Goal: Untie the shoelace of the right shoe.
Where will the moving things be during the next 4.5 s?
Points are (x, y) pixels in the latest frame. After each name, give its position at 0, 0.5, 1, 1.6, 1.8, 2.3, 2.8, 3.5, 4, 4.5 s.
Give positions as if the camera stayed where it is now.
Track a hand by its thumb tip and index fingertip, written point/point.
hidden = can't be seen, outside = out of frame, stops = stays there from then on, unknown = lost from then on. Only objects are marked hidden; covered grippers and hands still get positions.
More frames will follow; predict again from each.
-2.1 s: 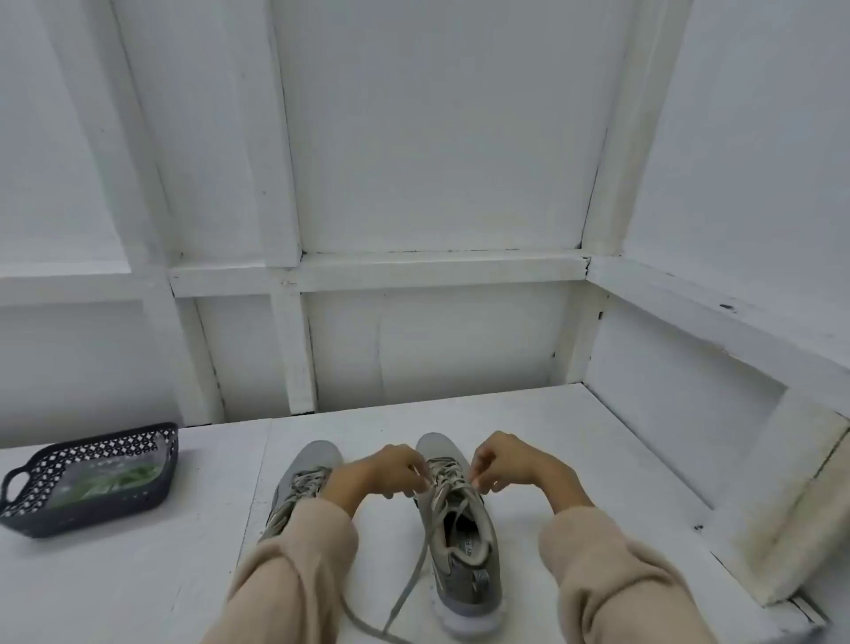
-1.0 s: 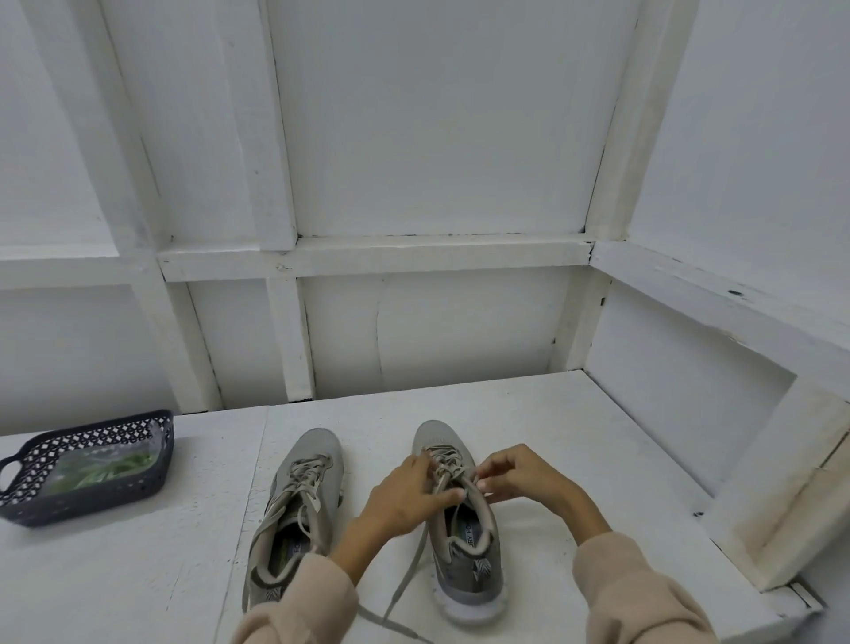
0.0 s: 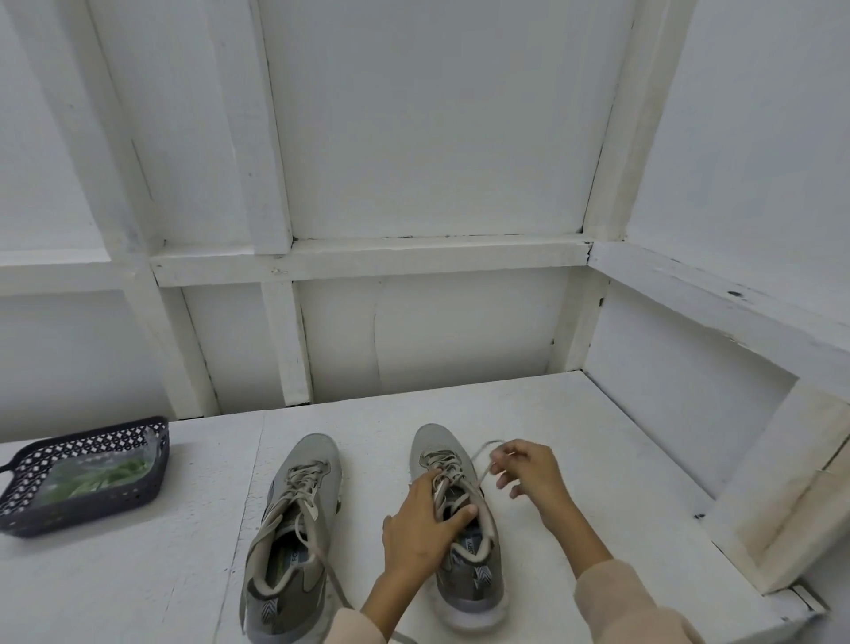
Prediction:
left hand: (475, 498)/(442, 465) (471, 498)/(441, 467) (432, 482)/(432, 486) (437, 477)/(429, 483) (424, 459)/(424, 472) (413, 448)/(412, 460) (405, 455)/(406, 463) (433, 481)/(426, 480) (375, 476)/(379, 445) (440, 502)/(408, 460)
right hand: (493, 457)/(490, 463) (518, 445)/(513, 452) (469, 465)/(477, 462) (457, 498)/(465, 473) (456, 499)/(465, 489) (457, 499)/(465, 491) (463, 485)/(464, 469) (463, 482)/(458, 469) (479, 471)/(464, 484) (463, 464)/(470, 473)

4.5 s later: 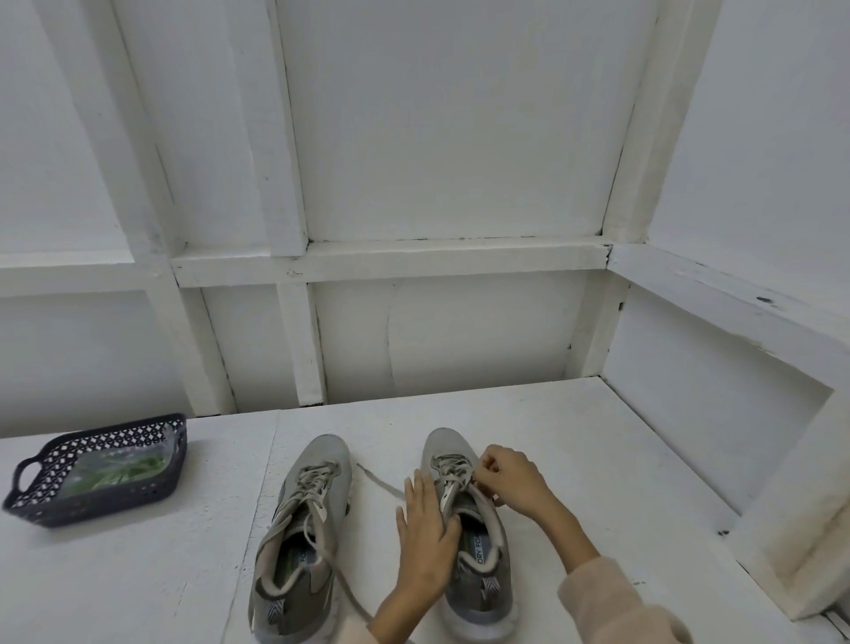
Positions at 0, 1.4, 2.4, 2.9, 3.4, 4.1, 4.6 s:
left hand: (450, 508)/(418, 464) (462, 499)/(443, 465) (463, 493)/(449, 465) (458, 502)/(449, 467) (461, 502)/(449, 470) (449, 478)/(436, 491) (451, 475)/(438, 491)
right hand: (474, 470)/(481, 479) (483, 471)/(486, 480) (474, 478)/(476, 487) (476, 477)/(491, 499) (511, 459)/(502, 484) (477, 502)/(473, 477) (475, 501)/(472, 475)

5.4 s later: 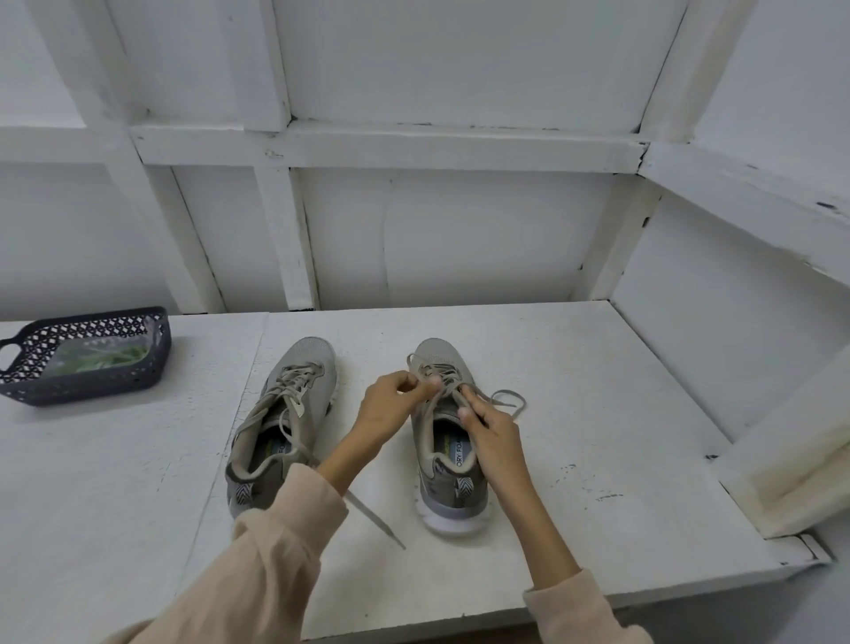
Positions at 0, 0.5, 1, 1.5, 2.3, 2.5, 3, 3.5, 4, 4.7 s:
left hand: (438, 377)/(424, 400) (419, 362)/(415, 379) (413, 360)/(411, 376) (396, 352)/(390, 367) (442, 405)/(425, 370) (438, 401)/(428, 371) (435, 401)/(425, 374) stops
right hand: (459, 408)/(461, 386) (460, 404)/(460, 385) (459, 404)/(461, 386) (460, 404)/(460, 384) (460, 387)/(457, 386) (457, 386)/(457, 386) (455, 390)/(454, 394) (453, 378)/(461, 390) (457, 375)/(460, 388) (464, 380)/(462, 386)

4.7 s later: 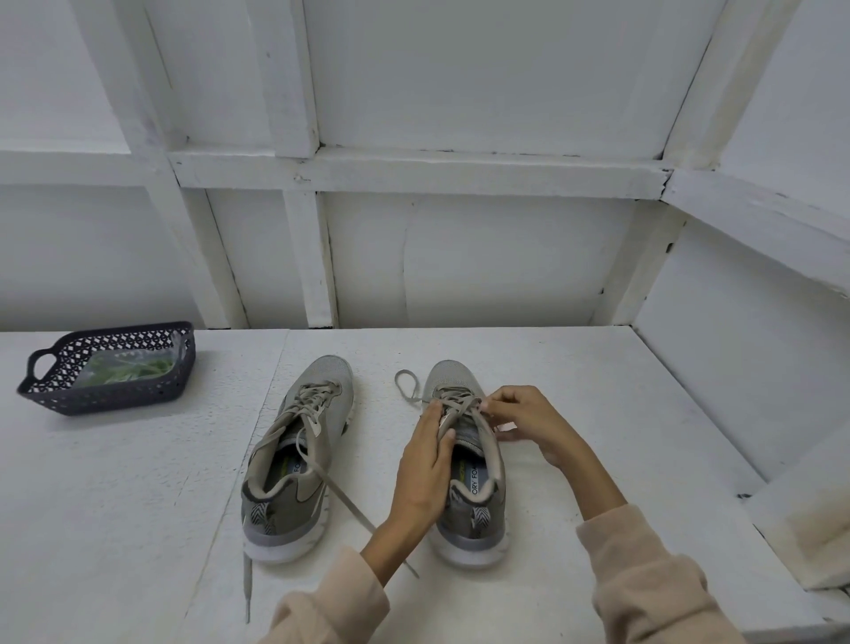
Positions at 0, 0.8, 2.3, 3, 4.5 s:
left hand: (451, 427)/(439, 398) (455, 420)/(444, 399) (450, 422)/(455, 401) (449, 421)/(450, 398) (443, 395)/(434, 406)
right hand: (481, 404)/(479, 410) (496, 392)/(490, 396) (492, 395)/(493, 406) (491, 399)/(489, 409) (465, 431)/(471, 405)

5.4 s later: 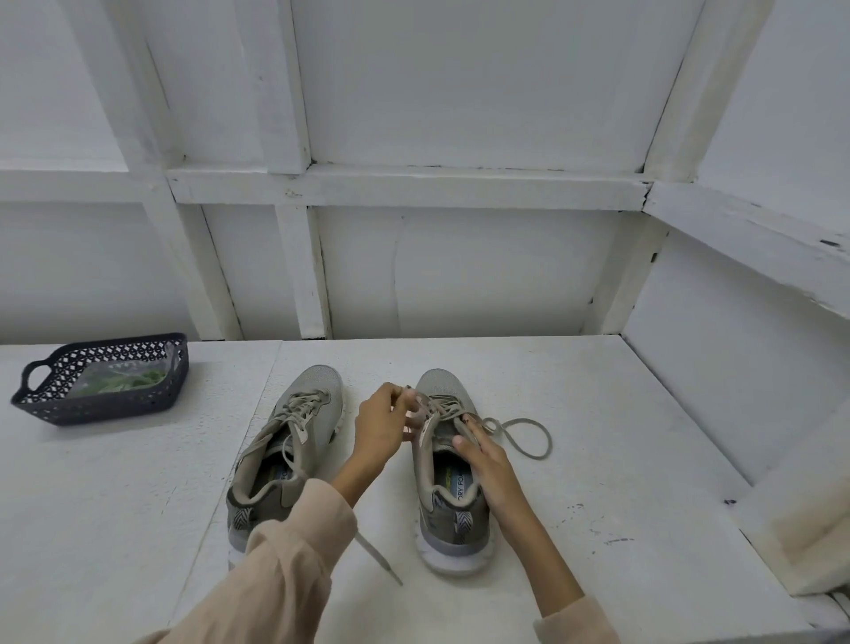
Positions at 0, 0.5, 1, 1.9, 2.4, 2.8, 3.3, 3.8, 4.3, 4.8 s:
left hand: (415, 391)/(415, 406) (431, 397)/(423, 417) (419, 401)/(419, 415) (424, 394)/(421, 413) (402, 405)/(409, 416) (444, 415)/(433, 409) (436, 429)/(431, 404) stops
right hand: (451, 438)/(455, 415) (451, 438)/(458, 414) (452, 439)/(455, 414) (451, 435)/(458, 410) (465, 423)/(456, 413) (467, 414)/(455, 406) (458, 417)/(460, 424) (464, 409)/(465, 420) stops

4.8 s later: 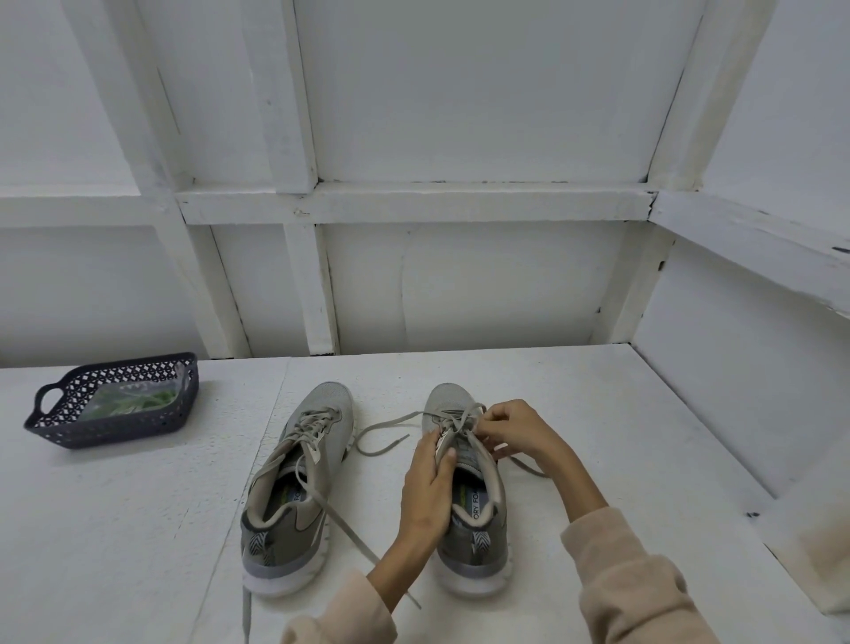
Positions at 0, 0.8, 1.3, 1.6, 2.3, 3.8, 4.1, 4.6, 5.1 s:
left hand: (449, 446)/(447, 423) (451, 445)/(452, 421) (455, 441)/(444, 411) (456, 442)/(456, 413) (453, 443)/(449, 418) (452, 443)/(450, 418) (454, 443)/(451, 418) (453, 443)/(451, 419) (428, 427)/(434, 416)
right hand: (477, 429)/(476, 434) (479, 420)/(480, 425) (471, 424)/(474, 433) (483, 408)/(484, 419) (501, 403)/(493, 416) (498, 410)/(495, 419) (484, 420)/(488, 428) (494, 416)/(491, 422) (501, 419)/(490, 431)

